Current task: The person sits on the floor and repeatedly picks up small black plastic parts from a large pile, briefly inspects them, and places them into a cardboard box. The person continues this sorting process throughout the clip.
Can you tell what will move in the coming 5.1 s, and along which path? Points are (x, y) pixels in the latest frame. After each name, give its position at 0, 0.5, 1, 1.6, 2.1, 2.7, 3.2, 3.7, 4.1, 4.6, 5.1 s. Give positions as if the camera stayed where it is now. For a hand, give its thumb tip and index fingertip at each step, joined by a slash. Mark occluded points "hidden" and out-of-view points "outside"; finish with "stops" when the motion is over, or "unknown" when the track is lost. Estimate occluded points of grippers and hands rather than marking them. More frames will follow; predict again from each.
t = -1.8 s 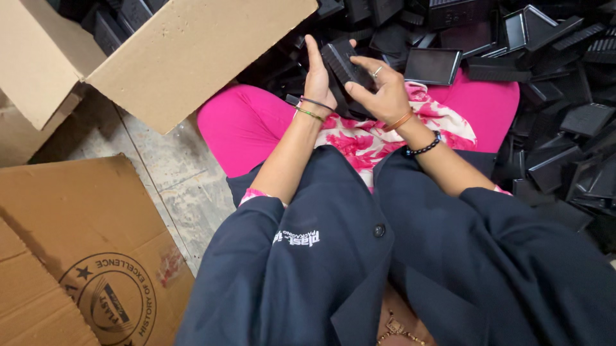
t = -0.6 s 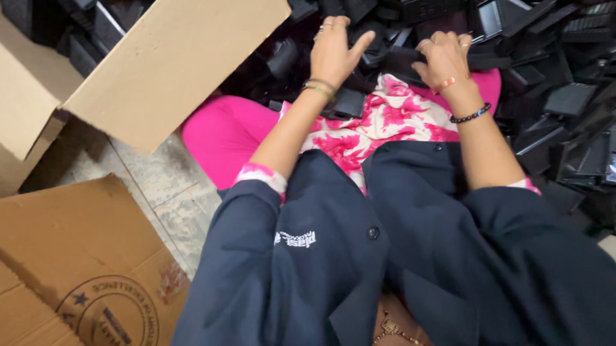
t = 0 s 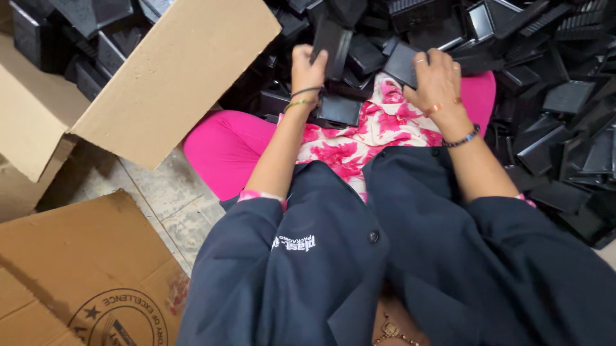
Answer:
black ribbed plastic tray: (405, 64) (310, 92) (303, 87) (308, 89) (342, 65) (310, 95) (315, 95) (309, 89) (310, 103) (303, 105) (306, 110)
flat black plastic lid: (332, 47) (284, 71) (296, 90) (282, 91) (270, 91) hidden hidden hidden hidden hidden hidden
left hand: (326, 47)/(316, 46) (272, 71)/(298, 64) (299, 83)/(292, 62) (298, 81)/(293, 60) (282, 77)/(268, 72) (274, 76)/(295, 61) (284, 77)/(313, 69) (274, 72)/(303, 60) (281, 72)/(309, 69) (258, 67)/(290, 60) (277, 75)/(306, 67)
right hand: (405, 86)/(416, 60) (319, 114)/(323, 82) (315, 110)/(315, 81) (319, 107)/(320, 79) (354, 81)/(367, 62) (307, 116)/(318, 86) (314, 107)/(319, 82) (318, 102)/(319, 76) (312, 119)/(316, 94) (308, 128)/(311, 98) (308, 126)/(308, 94)

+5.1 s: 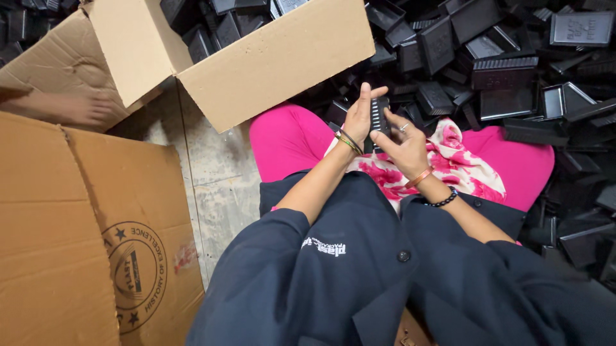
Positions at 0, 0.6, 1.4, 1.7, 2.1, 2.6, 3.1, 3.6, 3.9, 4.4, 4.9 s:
black ribbed plastic tray: (380, 120) (368, 124) (371, 127) (383, 121) (400, 139) (442, 94) (392, 111) hidden hidden hidden hidden
flat black plastic lid: (396, 137) (396, 137) (396, 137) (396, 137) (396, 137) (396, 137) (396, 137) (396, 137) (396, 137) (401, 142) (371, 93)
black ribbed plastic tray: hidden hidden hidden hidden hidden hidden hidden hidden hidden (465, 98) (454, 89)
left hand: (363, 85)/(387, 90) (352, 87)/(376, 95) (355, 90)/(377, 102) (361, 87)/(377, 104) (399, 118)/(384, 119) (356, 124)/(353, 104) (393, 114)/(384, 109) outside (386, 103)/(387, 90) (394, 148)/(401, 98) (366, 94)/(365, 85)
right hand: (375, 136)/(383, 110) (368, 136)/(376, 113) (369, 140)/(381, 118) (378, 138)/(392, 114) (402, 145)/(408, 131) (440, 105)/(446, 97) (386, 121)/(408, 96) (397, 91)/(404, 70) (403, 85)/(405, 74) (448, 121)/(472, 104) (433, 106)/(462, 85)

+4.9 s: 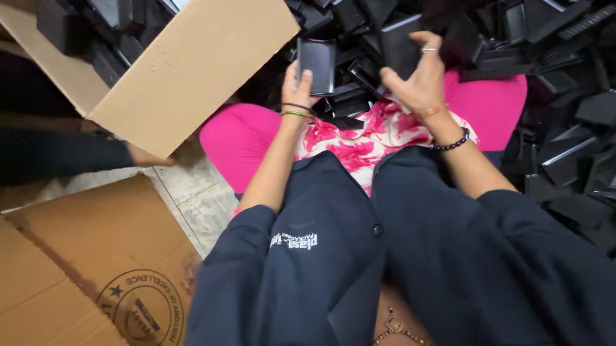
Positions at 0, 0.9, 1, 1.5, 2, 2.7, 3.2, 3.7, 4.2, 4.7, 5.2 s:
flat black plastic lid: (317, 66) (327, 78) (327, 80) hidden hidden hidden hidden hidden hidden hidden hidden
black ribbed plastic tray: (402, 46) (337, 69) (336, 73) (334, 80) hidden hidden hidden hidden hidden hidden hidden
black ribbed plastic tray: hidden (382, 50) (382, 50) (382, 50) (379, 47) (392, 40) (348, 84) (337, 88) (339, 72) hidden hidden
flat black plastic lid: hidden hidden hidden hidden hidden (362, 64) (319, 77) hidden hidden hidden hidden
black ribbed plastic tray: hidden hidden hidden hidden hidden hidden hidden hidden hidden (354, 56) (380, 73)
left hand: (310, 72)/(307, 59) (320, 61)/(323, 43) (320, 61)/(322, 43) (323, 70)/(324, 66) (244, 8)/(225, 19) (371, 82)/(346, 45) (280, 59)/(302, 49) (299, 53)/(330, 49) (309, 55)/(318, 52) (221, 9)/(173, 10) (320, 95)/(308, 64)
right hand: (384, 70)/(410, 39) (342, 84)/(346, 59) (338, 89)/(341, 63) (346, 90)/(348, 76) (370, 57)/(388, 35) (385, 56)/(404, 30) (344, 98)/(349, 67) (332, 98)/(336, 70) (350, 85)/(357, 67) (337, 63)/(358, 49) (374, 78)/(381, 51)

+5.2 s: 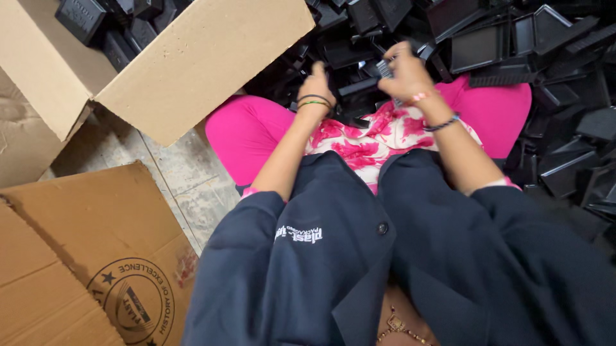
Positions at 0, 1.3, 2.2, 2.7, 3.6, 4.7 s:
black ribbed plastic tray: (389, 75) (352, 83) (345, 72) hidden hidden hidden
flat black plastic lid: (330, 85) (336, 97) hidden hidden hidden hidden
black ribbed plastic tray: hidden hidden hidden hidden (393, 68) (354, 82)
flat black plastic lid: hidden hidden hidden hidden (325, 9) (336, 76)
left hand: (327, 94)/(318, 61) (322, 53)/(339, 49) (326, 52)/(333, 50) (238, 5)/(215, 3) (342, 28)/(330, 12) (309, 54)/(340, 45)
right hand: (383, 80)/(391, 53) (348, 97)/(358, 69) (353, 88)/(357, 71) (352, 65)/(346, 54) (379, 88)/(406, 59) (344, 98)/(354, 68)

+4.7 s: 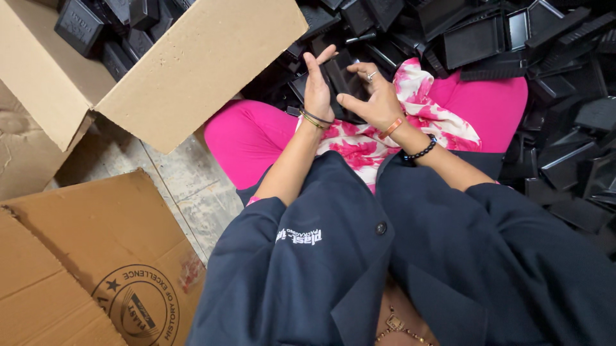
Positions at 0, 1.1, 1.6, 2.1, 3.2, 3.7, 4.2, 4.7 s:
black ribbed plastic tray: (350, 82) (344, 66) hidden hidden hidden hidden hidden hidden
black ribbed plastic tray: hidden hidden hidden (461, 40) (345, 82) (339, 82) hidden hidden
left hand: (305, 56)/(335, 46) (342, 75)/(341, 65) (255, 14)/(202, 5) (373, 124)/(400, 93) (310, 49)/(339, 50) (327, 64)/(312, 65) (327, 50)/(324, 36) (397, 52)/(405, 43)
right hand: (341, 98)/(350, 68) (362, 80)/(359, 74) unknown

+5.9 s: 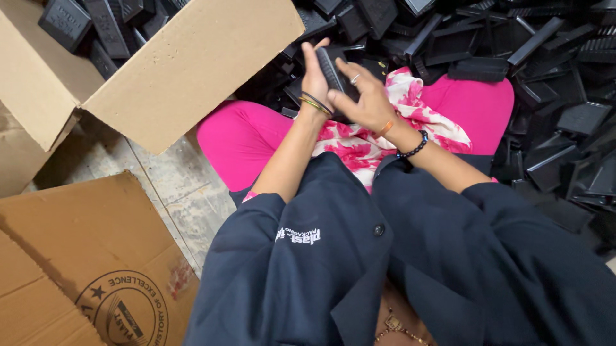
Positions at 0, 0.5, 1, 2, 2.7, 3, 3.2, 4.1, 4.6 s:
black ribbed plastic tray: hidden hidden hidden (444, 53) (354, 76) (339, 86) (331, 77) hidden hidden
flat black plastic lid: hidden hidden hidden (385, 45) (335, 88) hidden hidden hidden hidden
black ribbed plastic tray: hidden hidden hidden hidden (403, 53) (403, 53) (403, 53) (394, 53) (355, 67)
flat black plastic lid: hidden hidden hidden hidden hidden hidden hidden (309, 98) (323, 60)
left hand: (302, 47)/(328, 40) (313, 62)/(298, 63) (343, 51)/(338, 35) (378, 43)/(385, 33) (309, 50)/(344, 48) (301, 48)/(337, 52) (299, 48)/(330, 54) (311, 89)/(279, 91) (343, 76)/(337, 62)
right hand: (331, 100)/(340, 61) (348, 97)/(349, 80) (458, 51)/(460, 30) (432, 62)/(450, 40) (347, 86)/(358, 57) (337, 112)/(347, 75) (346, 104)/(356, 74) (386, 61)/(410, 30) (354, 90)/(367, 64)

